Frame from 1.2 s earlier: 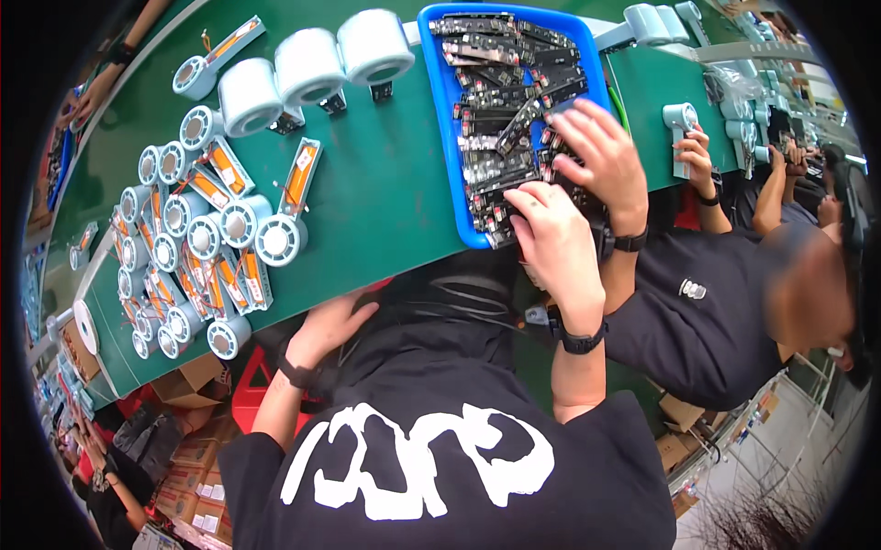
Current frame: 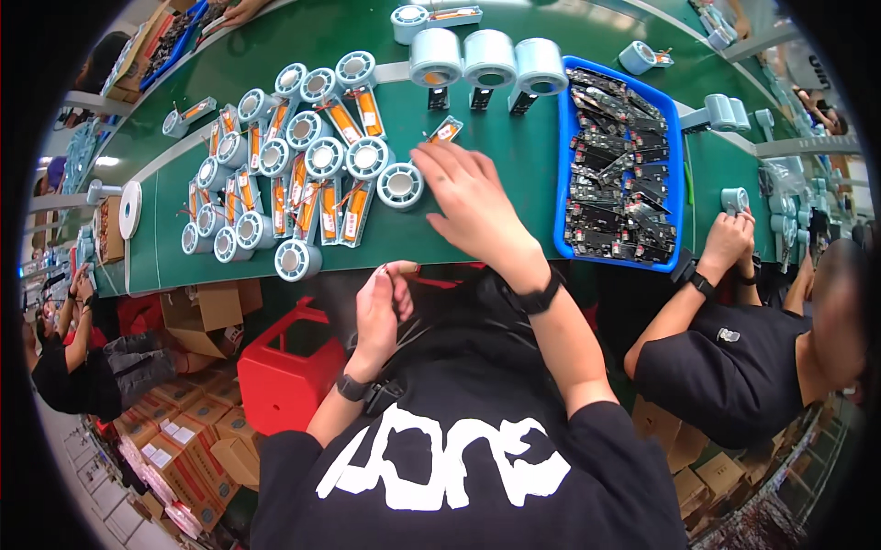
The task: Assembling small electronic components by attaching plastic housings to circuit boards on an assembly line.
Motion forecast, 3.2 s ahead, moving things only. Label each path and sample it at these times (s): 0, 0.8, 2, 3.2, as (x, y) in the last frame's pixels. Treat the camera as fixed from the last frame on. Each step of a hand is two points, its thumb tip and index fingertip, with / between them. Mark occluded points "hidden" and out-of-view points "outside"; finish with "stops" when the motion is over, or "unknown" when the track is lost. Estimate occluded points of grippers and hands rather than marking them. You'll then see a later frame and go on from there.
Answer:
light blue fan housing with orange battery: (416, 168) (435, 168) (470, 190) (479, 179)
left hand: (378, 271)/(412, 264) (416, 269)/(418, 241) (462, 206)/(455, 181) (436, 206)/(446, 183)
right hand: (437, 204)/(417, 161) (439, 182)/(462, 178) (500, 214)/(503, 208) (453, 199)/(456, 197)

